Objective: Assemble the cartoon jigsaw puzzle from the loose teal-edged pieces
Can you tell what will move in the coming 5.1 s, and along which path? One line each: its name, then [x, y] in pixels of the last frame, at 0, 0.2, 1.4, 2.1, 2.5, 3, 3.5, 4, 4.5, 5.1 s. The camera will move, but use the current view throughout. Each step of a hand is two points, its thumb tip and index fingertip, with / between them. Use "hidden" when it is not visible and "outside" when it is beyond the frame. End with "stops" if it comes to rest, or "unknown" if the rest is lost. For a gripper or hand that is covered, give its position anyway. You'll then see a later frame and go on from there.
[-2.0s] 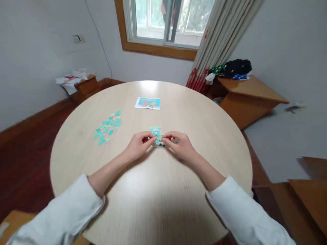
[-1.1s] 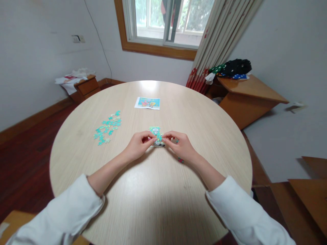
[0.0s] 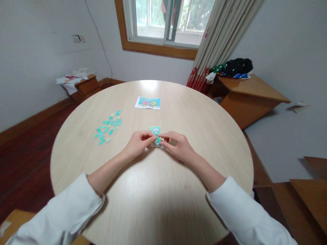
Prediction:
teal puzzle piece: [158, 141] [158, 141] [163, 136] [163, 138] [162, 139] [170, 137] [169, 139] stops
left hand: [159, 138]/[155, 143] [160, 138]/[156, 144] [158, 139]/[159, 137] [157, 142]/[160, 138] [154, 144]/[162, 143] [148, 140]/[154, 139] [148, 142]/[154, 143] [149, 144]/[156, 146] stops
right hand: [161, 142]/[156, 138] [159, 144]/[157, 140] [165, 136]/[165, 134] [162, 140]/[165, 140] [162, 139]/[161, 140] [172, 134]/[175, 138] [171, 137]/[174, 141] stops

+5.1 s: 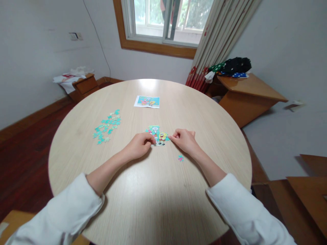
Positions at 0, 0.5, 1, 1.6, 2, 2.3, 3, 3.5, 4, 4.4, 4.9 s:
partly assembled cartoon puzzle: [155, 135] [155, 135] [156, 134] [152, 129] stops
teal puzzle piece: [168, 139] [169, 138] [169, 138] [164, 132] stops
left hand: [148, 145]/[155, 146] [147, 143]/[155, 145] [165, 159]/[162, 143] [158, 149]/[158, 137] [156, 146]/[156, 134] [144, 136]/[141, 126] [147, 140]/[142, 128] [145, 138]/[143, 129] [145, 138]/[144, 129] [145, 138]/[145, 129] [146, 139]/[149, 133]

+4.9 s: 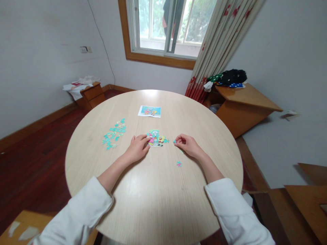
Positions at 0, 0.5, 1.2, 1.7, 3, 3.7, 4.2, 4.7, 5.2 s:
partly assembled cartoon puzzle: [155, 138] [158, 141] [160, 145] stops
pink and teal puzzle piece: [175, 142] [170, 139] [160, 144] [160, 145] [159, 145] [160, 146] [160, 144] [162, 143] [158, 146]
left hand: [149, 145]/[151, 140] [151, 149]/[154, 144] [159, 151]/[159, 144] [159, 149]/[159, 144] [158, 147]/[158, 145] [158, 147]/[157, 146] [157, 147]/[157, 144] [154, 146]/[153, 144] [155, 147]/[154, 145]
right hand: [174, 145]/[176, 143] [170, 139]/[172, 138] [160, 146]/[161, 144] [160, 147]/[159, 144] [159, 148]/[158, 144] [159, 149]/[158, 144] [161, 147]/[158, 142] [163, 145]/[159, 141] [162, 147]/[156, 146]

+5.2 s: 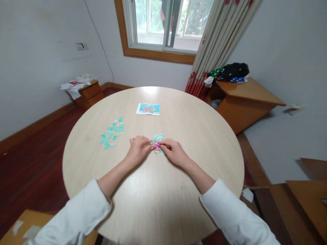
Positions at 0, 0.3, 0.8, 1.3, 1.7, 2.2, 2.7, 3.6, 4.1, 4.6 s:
right hand: [161, 146]/[155, 144] [158, 148]/[152, 143] [158, 147]/[151, 145] [158, 149]/[151, 146] [156, 150]/[150, 147] [156, 150]/[150, 147] [156, 152]/[150, 149] [157, 149]/[153, 150] stops

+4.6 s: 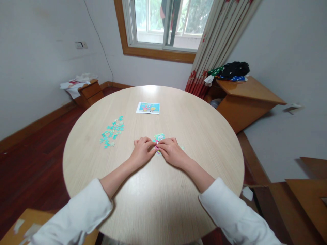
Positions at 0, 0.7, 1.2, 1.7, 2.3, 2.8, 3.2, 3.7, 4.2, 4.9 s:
teal puzzle piece: hidden hidden hidden hidden hidden [175, 144] [173, 143] [168, 141] stops
pink and teal puzzle piece: hidden [155, 143] hidden hidden [155, 141] hidden hidden hidden [148, 137] [148, 137]
left hand: [157, 149]/[157, 145] [154, 147]/[157, 148] [153, 146]/[157, 145] [149, 147]/[156, 144] [150, 148]/[158, 146] [154, 151]/[161, 148] [158, 155]/[163, 151] [152, 147]/[156, 147] [143, 143]/[146, 146] [143, 142]/[145, 142]
right hand: [158, 148]/[154, 149] [159, 147]/[155, 148] [159, 149]/[155, 149] [159, 148]/[154, 147] [170, 139]/[165, 138] [182, 134]/[177, 133] [182, 138]/[179, 138] [175, 140]/[173, 140] [174, 141]/[171, 142] [173, 142]/[170, 143]

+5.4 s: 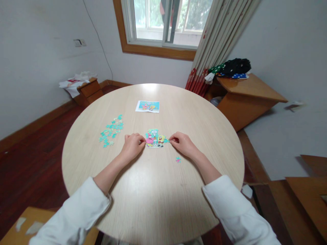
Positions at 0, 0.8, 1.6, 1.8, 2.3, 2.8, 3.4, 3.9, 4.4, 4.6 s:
pale green puzzle piece: hidden hidden [182, 146] [182, 146] [180, 142] [179, 135] [178, 133] [177, 134] [175, 137] [173, 136]
right hand: [172, 141]/[169, 142] [172, 140]/[169, 142] [183, 149]/[181, 146] [182, 149]/[182, 146] [180, 144]/[182, 143] [180, 134]/[177, 134] [177, 135]/[175, 132] [177, 136]/[174, 132] [175, 137]/[173, 133] [173, 139]/[173, 135]

